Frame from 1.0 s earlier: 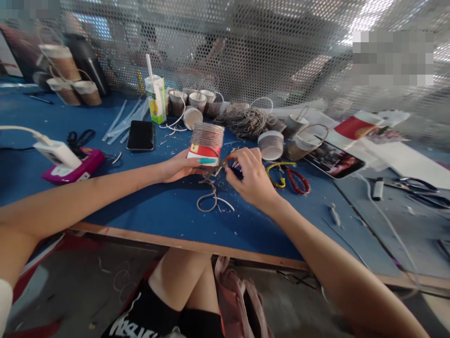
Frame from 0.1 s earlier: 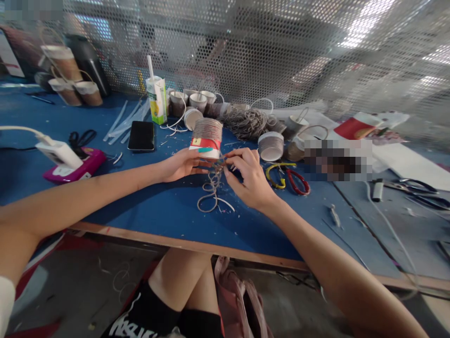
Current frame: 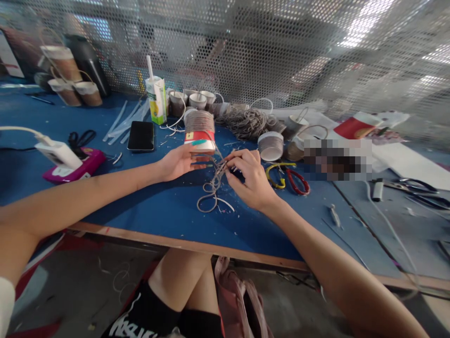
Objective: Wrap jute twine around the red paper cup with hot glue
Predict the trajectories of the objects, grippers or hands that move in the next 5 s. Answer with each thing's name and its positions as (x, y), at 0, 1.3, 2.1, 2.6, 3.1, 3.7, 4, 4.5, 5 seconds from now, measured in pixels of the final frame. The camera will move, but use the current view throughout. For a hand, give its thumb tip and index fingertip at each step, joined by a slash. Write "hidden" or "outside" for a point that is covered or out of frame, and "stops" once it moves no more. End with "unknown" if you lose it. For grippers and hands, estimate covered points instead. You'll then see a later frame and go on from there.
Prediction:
red paper cup wrapped in twine: (200, 132) (201, 137) (203, 147) (202, 147) (203, 146) (201, 147) (204, 149) stops
left hand: (199, 143)/(209, 148) (191, 154)/(212, 153) (201, 166)/(214, 155) (194, 164)/(214, 157) (193, 162)/(213, 158) (192, 167)/(212, 156) (191, 167)/(212, 160) stops
right hand: (229, 169)/(226, 174) (252, 164)/(234, 168) (224, 188)/(219, 187) (261, 153)/(247, 169) (235, 171)/(229, 179) (265, 148)/(250, 167) (248, 163)/(240, 178) (249, 163)/(236, 177) (246, 162)/(236, 181)

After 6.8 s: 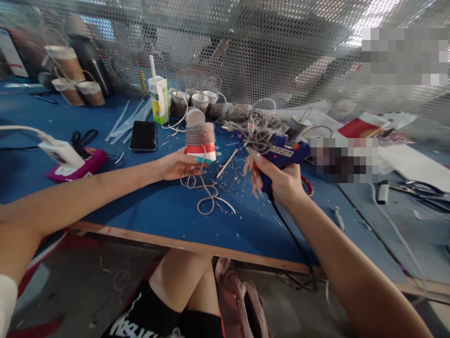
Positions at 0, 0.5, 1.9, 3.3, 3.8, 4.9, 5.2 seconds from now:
blue hot glue gun: (280, 155) (265, 159) (271, 156) (246, 166) hidden (243, 170) (243, 170)
loose strand of jute twine: (205, 192) (205, 192) (205, 192) (205, 192) (205, 190) (206, 179) (207, 180)
left hand: (199, 161)/(208, 151) (200, 158)/(210, 152) (194, 157)/(212, 153) (201, 157)/(209, 150) (211, 159)/(209, 151) (203, 149)/(209, 149) (206, 154)/(212, 153)
right hand: (249, 151)/(251, 170) (230, 166)/(242, 175) (234, 159)/(252, 182) (231, 172)/(252, 162) (219, 183)/(221, 178) (265, 143)/(259, 153) (254, 156)/(241, 166)

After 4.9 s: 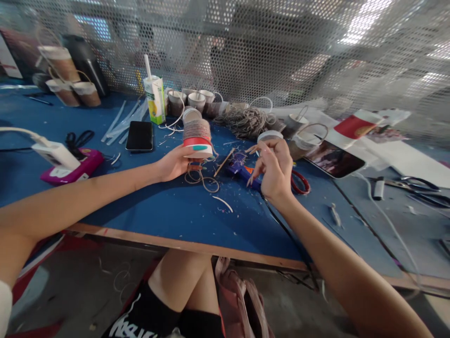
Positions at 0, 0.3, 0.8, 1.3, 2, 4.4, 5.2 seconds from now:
red paper cup wrapped in twine: (198, 139) (201, 142) (201, 143) (202, 146) (198, 150) stops
left hand: (198, 148)/(205, 149) (202, 153)/(208, 152) (198, 158)/(206, 149) (198, 164)/(209, 154) (199, 171)/(210, 156) (196, 172)/(213, 159) (200, 169)/(211, 155)
right hand: (260, 141)/(254, 151) (248, 154)/(236, 165) (258, 138)/(241, 159) (247, 158)/(233, 171) (248, 152)/(233, 169) unknown

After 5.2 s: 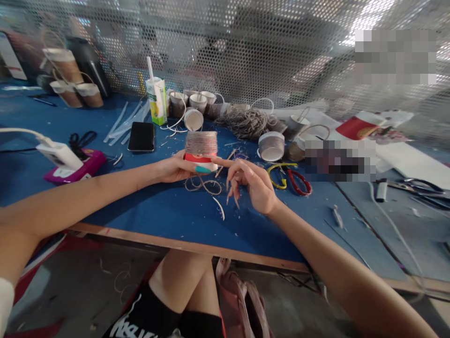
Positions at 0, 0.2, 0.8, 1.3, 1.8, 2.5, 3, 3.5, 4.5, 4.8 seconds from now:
red paper cup wrapped in twine: (202, 151) (202, 149) (202, 147) (199, 139) (199, 142) (200, 141) (200, 142) (200, 141) (197, 137) (196, 136)
blue hot glue gun: hidden hidden (241, 170) (241, 170) (270, 145) (266, 155) (266, 156) (267, 155) (270, 153) (270, 152)
left hand: (201, 170)/(213, 156) (200, 167)/(212, 153) (200, 164)/(208, 149) (198, 154)/(207, 145) (198, 155)/(207, 148) (197, 154)/(208, 149) (196, 155)/(208, 150) (193, 153)/(208, 150) (186, 149)/(207, 148) (185, 146)/(205, 146)
right hand: (241, 164)/(233, 183) (238, 166)/(229, 183) (255, 164)/(245, 188) (240, 176)/(254, 164) (247, 151)/(254, 160) (229, 163)/(244, 174) (227, 163)/(245, 177) (229, 166)/(247, 180) (235, 164)/(251, 178) (237, 155)/(251, 168)

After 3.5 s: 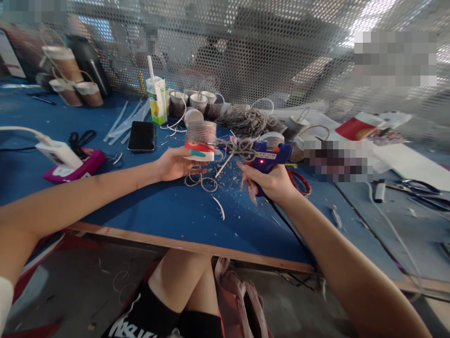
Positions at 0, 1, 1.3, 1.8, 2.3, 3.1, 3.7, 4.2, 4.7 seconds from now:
red paper cup wrapped in twine: (200, 141) (198, 137) (197, 136) (200, 139) (202, 145) (205, 142) (203, 147) (206, 149) (203, 146)
blue hot glue gun: (269, 155) (271, 153) (271, 152) (246, 167) stops
left hand: (194, 152)/(209, 150) (186, 149)/(208, 148) (186, 146)/(206, 146) (194, 151)/(206, 148) (198, 159)/(210, 150) (195, 158)/(210, 153) (196, 165)/(210, 153) (209, 172)/(214, 156) (202, 164)/(209, 152)
right hand: (230, 166)/(247, 180) (235, 164)/(252, 178) (238, 155)/(251, 168) (227, 172)/(246, 150) (224, 181)/(226, 173) (229, 177)/(230, 172) (251, 149)/(250, 158) (217, 185)/(218, 183) (250, 162)/(245, 184)

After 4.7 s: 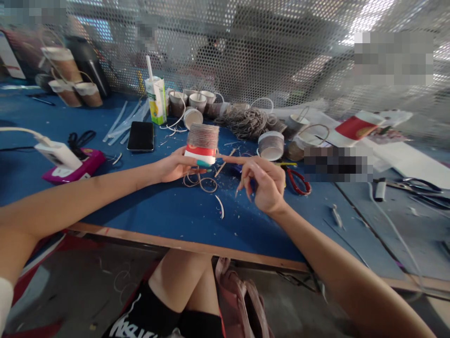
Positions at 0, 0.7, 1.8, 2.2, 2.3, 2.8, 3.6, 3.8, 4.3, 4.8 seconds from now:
blue hot glue gun: (239, 169) (239, 169) (239, 169) (245, 168) (245, 168) (270, 149) (264, 157) (264, 158) (265, 157) (268, 157)
right hand: (248, 161)/(243, 183) (229, 174)/(227, 185) (246, 159)/(244, 161) (244, 181)/(249, 171) (244, 177)/(248, 170) (250, 149)/(252, 164) (230, 168)/(250, 181) (232, 170)/(249, 181) (237, 170)/(251, 180) (239, 169)/(252, 179)

